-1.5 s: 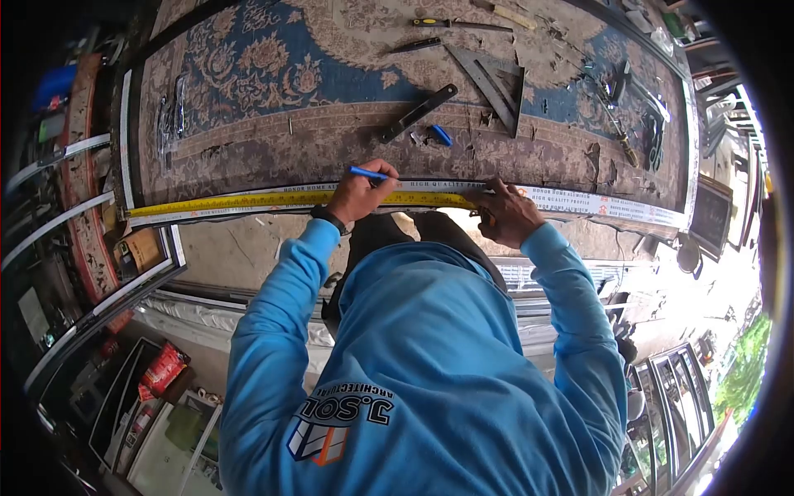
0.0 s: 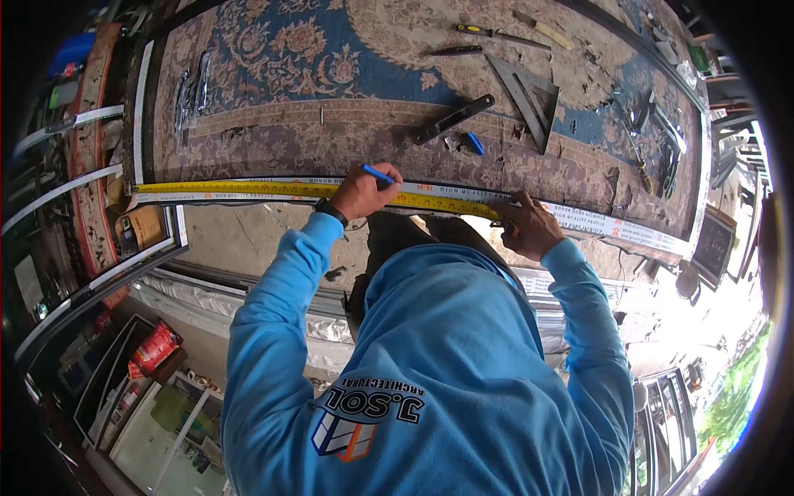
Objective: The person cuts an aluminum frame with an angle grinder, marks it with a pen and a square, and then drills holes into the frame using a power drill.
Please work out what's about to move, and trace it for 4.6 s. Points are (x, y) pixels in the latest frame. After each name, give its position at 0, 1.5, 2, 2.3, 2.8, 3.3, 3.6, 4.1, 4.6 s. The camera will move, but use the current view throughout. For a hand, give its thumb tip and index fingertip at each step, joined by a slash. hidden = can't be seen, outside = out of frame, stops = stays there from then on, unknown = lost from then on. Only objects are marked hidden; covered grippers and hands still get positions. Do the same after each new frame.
yellow tape measure: (509, 221) (535, 225) (536, 232) (505, 219) (421, 149) (305, 79) stops
blue pen: (380, 175) (474, 184) (392, 192) (354, 212) (381, 171) (316, 190) (414, 168) (430, 203) (469, 235)
metal triangle square: (531, 97) (531, 97) (531, 97) (531, 97) (531, 97) (513, 75) (537, 98) (498, 214) (494, 227)
left hand: (399, 185)/(397, 180) (489, 199)/(486, 193) (421, 193)/(418, 168) (367, 206)/(376, 178) (400, 164)/(415, 131) (345, 181)/(336, 157) (433, 167)/(431, 141) (451, 181)/(444, 168) (484, 226)/(479, 214)
right hand: (511, 231)/(495, 204) (538, 232)/(522, 209) (536, 237)/(530, 218) (503, 233)/(503, 191) (413, 173)/(437, 116) (501, 67)/(531, 60) (563, 111)/(568, 115) (532, 193)/(528, 185) (518, 200)/(518, 193)

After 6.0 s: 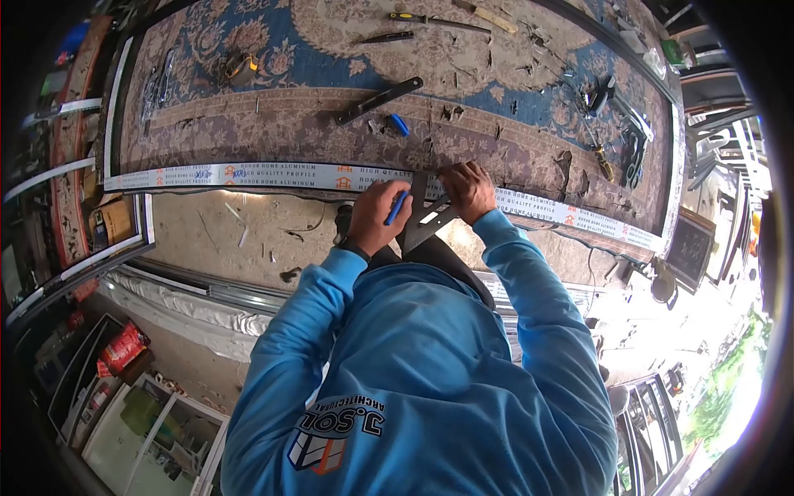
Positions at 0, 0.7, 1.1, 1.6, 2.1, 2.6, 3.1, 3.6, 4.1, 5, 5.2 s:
blue pen: (397, 207) (299, 214) (295, 207) (298, 200) (297, 196) (247, 209) (317, 139) (262, 150) stops
metal triangle square: (426, 212) (342, 203) (336, 201) (334, 200) (334, 201) (474, 104) (504, 115) stops
left hand: (410, 199)/(407, 187) (310, 200)/(303, 189) (308, 195)/(301, 184) (309, 190)/(304, 179) (306, 187)/(303, 176) (259, 194)/(257, 187) (319, 154)/(318, 143) (278, 152)/(279, 136) (276, 160)/(278, 140) stops
right hand: (446, 180)/(444, 174) (360, 170)/(357, 162) (353, 168)/(351, 163) (352, 167)/(351, 160) (355, 169)/(352, 162) (485, 120)/(502, 117) (356, 201)/(365, 196) (335, 186)/(333, 190) (333, 188)/(332, 193) stops

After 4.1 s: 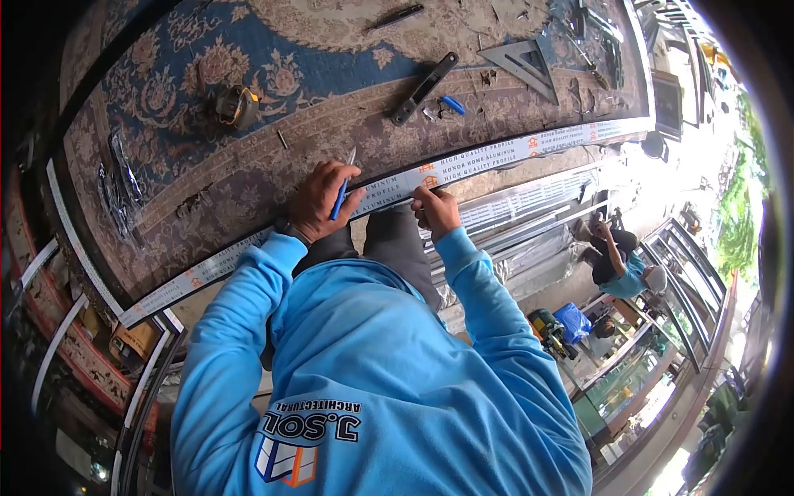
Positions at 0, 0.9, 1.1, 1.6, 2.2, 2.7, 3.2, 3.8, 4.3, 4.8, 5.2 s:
right hand: (416, 191)/(412, 194) (413, 193)/(414, 197) (412, 194)/(414, 196) (411, 197)/(413, 198) (409, 193)/(414, 198) (418, 188)/(422, 194) (418, 190)/(425, 195) (440, 181)/(446, 187) (473, 172)/(473, 177) (496, 165)/(496, 168) (469, 174)/(472, 177)

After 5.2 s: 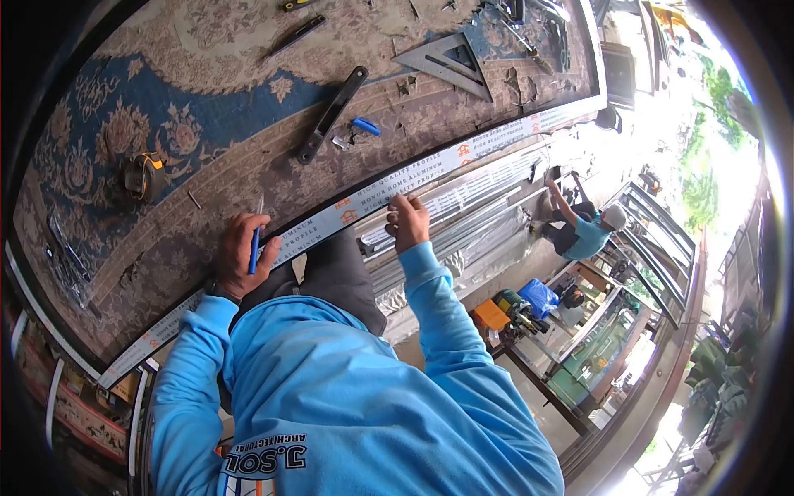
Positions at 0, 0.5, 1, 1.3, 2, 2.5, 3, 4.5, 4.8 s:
right hand: (393, 197)/(397, 200) (348, 220)/(355, 221) (330, 224)/(338, 224) (325, 223)/(335, 221) (345, 211)/(360, 211) (379, 195)/(392, 197) (414, 177)/(423, 182) (393, 188)/(404, 193) (379, 194)/(393, 199)

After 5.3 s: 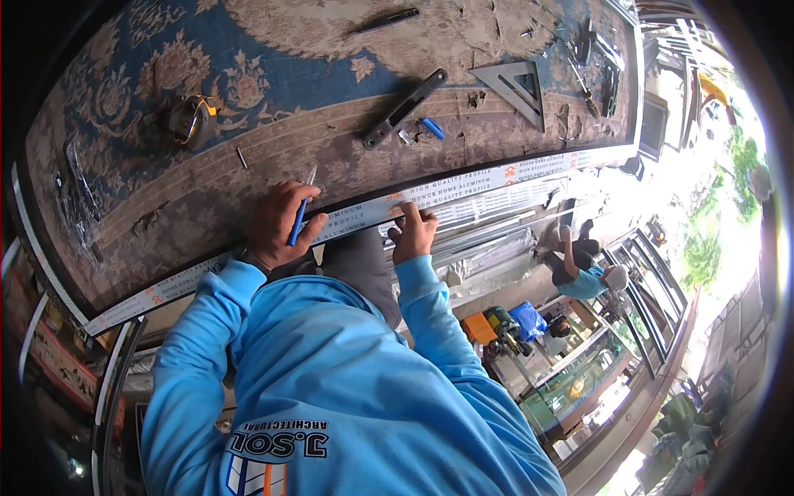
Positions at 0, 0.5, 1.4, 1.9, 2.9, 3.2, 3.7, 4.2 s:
blue pen: (299, 216) (300, 217) (309, 102) (322, 94) (373, 94) stops
green power drill: hidden hidden hidden hidden hidden hidden (484, 313) (428, 292)
left hand: (324, 215)/(317, 189) (324, 217)/(316, 190) (320, 98)/(345, 73) (326, 102)/(362, 54) unknown
right hand: (404, 203)/(418, 206) (373, 213)/(388, 214) (447, 189)/(437, 184) (466, 231)/(455, 228) (428, 319)/(426, 331) (485, 216)/(492, 213) (482, 244)/(414, 244) (434, 251)/(386, 251)

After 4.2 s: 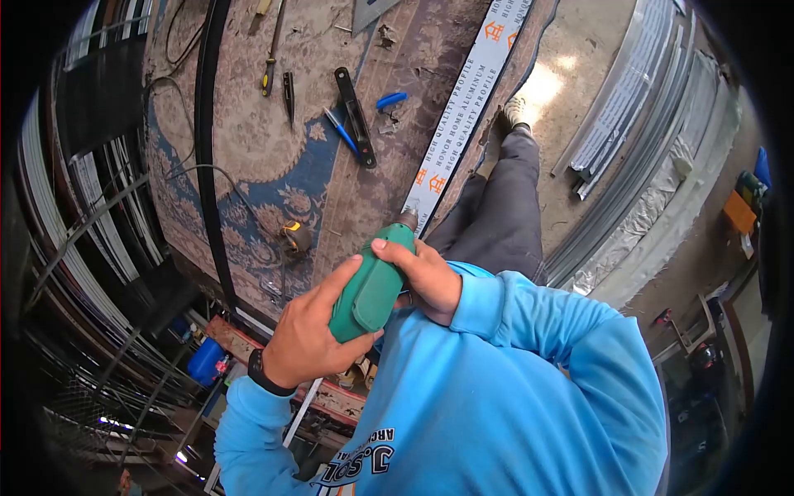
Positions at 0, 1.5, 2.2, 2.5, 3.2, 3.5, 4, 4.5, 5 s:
green power drill: (372, 285) (353, 264) (367, 291) (381, 282) (393, 290) (391, 287) (391, 288) (391, 296) (407, 306)
left hand: (377, 332)/(357, 255) (359, 302)/(342, 239) (377, 324)/(354, 262) (391, 311)/(368, 247) (397, 330)/(379, 257) (396, 327)/(378, 253) (393, 326)/(381, 252) (393, 334)/(376, 264) (403, 344)/(384, 281)
right hand: (375, 241)/(370, 256) (365, 215)/(350, 243) (374, 231)/(367, 257) (386, 224)/(375, 247) (401, 230)/(381, 256) (399, 227)/(379, 255) (398, 224)/(382, 254) (395, 233)/(384, 256) (400, 245)/(388, 260)

